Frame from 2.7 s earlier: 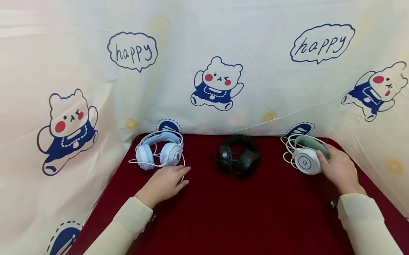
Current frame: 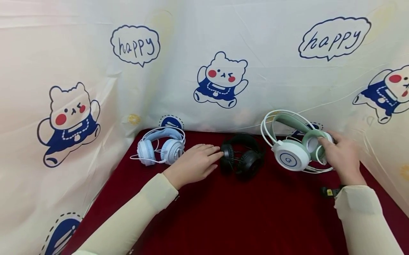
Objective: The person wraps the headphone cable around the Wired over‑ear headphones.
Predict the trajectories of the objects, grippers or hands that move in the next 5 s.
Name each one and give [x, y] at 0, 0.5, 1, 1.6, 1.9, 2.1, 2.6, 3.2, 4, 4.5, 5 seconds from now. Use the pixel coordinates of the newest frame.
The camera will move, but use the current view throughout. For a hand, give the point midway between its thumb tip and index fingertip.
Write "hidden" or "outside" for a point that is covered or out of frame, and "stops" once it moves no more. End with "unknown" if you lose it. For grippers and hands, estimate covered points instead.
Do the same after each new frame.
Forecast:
white and green wired headphones: [298, 143] [275, 141] [261, 144] [248, 154] [244, 156] [244, 157] [241, 156] [235, 146] [237, 152] [251, 167] [255, 173]
left hand: [213, 161] [220, 152] [220, 150] [218, 156] [216, 168] [213, 173] [212, 176] [202, 164] [203, 168] [213, 181] [216, 187]
right hand: [316, 134] [294, 130] [279, 130] [265, 135] [261, 137] [260, 137] [256, 139] [266, 132] [278, 137] [265, 137] [256, 138]

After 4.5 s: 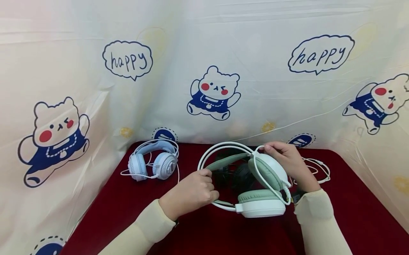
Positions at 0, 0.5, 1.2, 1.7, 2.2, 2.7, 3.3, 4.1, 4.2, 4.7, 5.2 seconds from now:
white and green wired headphones: [245, 180] [249, 186] [247, 180] [243, 174] [238, 175] [237, 174] [228, 171] [214, 159] [214, 160] [216, 163] [209, 157]
left hand: [207, 195] [209, 201] [207, 192] [206, 193] [205, 200] [202, 203] [188, 192] [180, 187] [181, 187] [184, 185] [180, 182]
right hand: [258, 149] [250, 150] [248, 147] [244, 148] [235, 149] [226, 153] [232, 160] [205, 185] [204, 186] [199, 205] [196, 208]

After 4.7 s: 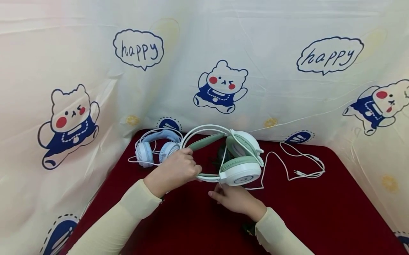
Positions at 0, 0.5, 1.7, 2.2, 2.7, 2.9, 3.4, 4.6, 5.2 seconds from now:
white and green wired headphones: [222, 156] [215, 150] [208, 152] [211, 159] [213, 163] [213, 165] [214, 171] [220, 195] [219, 198]
left hand: [192, 175] [188, 172] [182, 173] [180, 174] [179, 177] [179, 178] [179, 184] [185, 206] [184, 208]
right hand: [205, 194] [202, 197] [204, 208] [210, 205] [212, 204] [213, 201] [216, 192] [227, 189] [231, 174]

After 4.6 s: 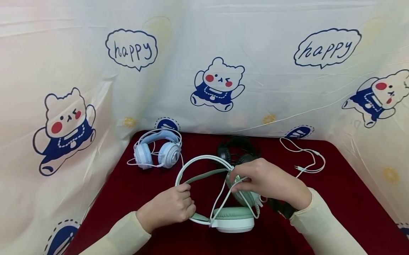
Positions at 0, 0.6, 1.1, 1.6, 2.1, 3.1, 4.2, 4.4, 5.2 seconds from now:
white and green wired headphones: [219, 194] [219, 197] [219, 198] [222, 199] [224, 198] [224, 192] [229, 171] [228, 163] [223, 152]
left hand: [185, 206] [184, 209] [185, 209] [187, 210] [190, 210] [192, 206] [198, 189] [199, 184] [196, 173]
right hand: [226, 189] [230, 173] [234, 160] [236, 153] [236, 150] [232, 154] [222, 154] unknown

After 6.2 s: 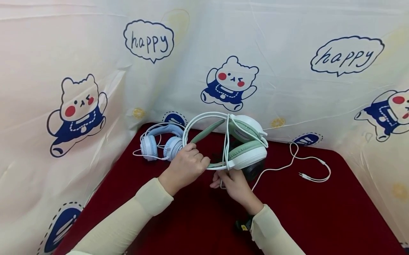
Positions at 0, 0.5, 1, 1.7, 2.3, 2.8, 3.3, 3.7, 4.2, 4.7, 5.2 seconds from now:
white and green wired headphones: [226, 142] [222, 140] [218, 138] [215, 140] [218, 149] [217, 156] [219, 161] [222, 167] [225, 172] stops
left hand: [197, 159] [193, 156] [190, 155] [187, 158] [189, 166] [189, 172] [190, 177] [191, 182] [192, 187] stops
right hand: [210, 170] [208, 175] [205, 182] [206, 194] [212, 194] [214, 184] [223, 177] [225, 175] [229, 175] [238, 173] [242, 169]

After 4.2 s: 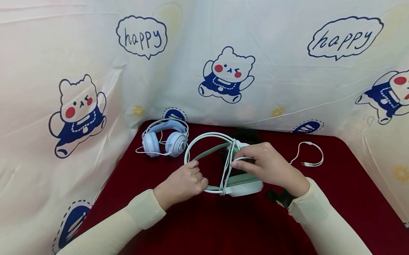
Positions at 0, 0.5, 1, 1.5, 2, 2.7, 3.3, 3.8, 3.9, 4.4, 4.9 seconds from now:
white and green wired headphones: [224, 164] [224, 166] [224, 166] [226, 172] [230, 179] [232, 185] [232, 186] [232, 186] [232, 187] [233, 187] [238, 179]
left hand: [193, 180] [192, 181] [192, 182] [193, 185] [195, 189] [196, 192] [196, 195] [198, 197] [199, 197] [199, 195] [204, 189]
right hand: [227, 166] [236, 164] [240, 160] [238, 163] [237, 160] [239, 149] [241, 145] [244, 143] [245, 143] [249, 139] [247, 137]

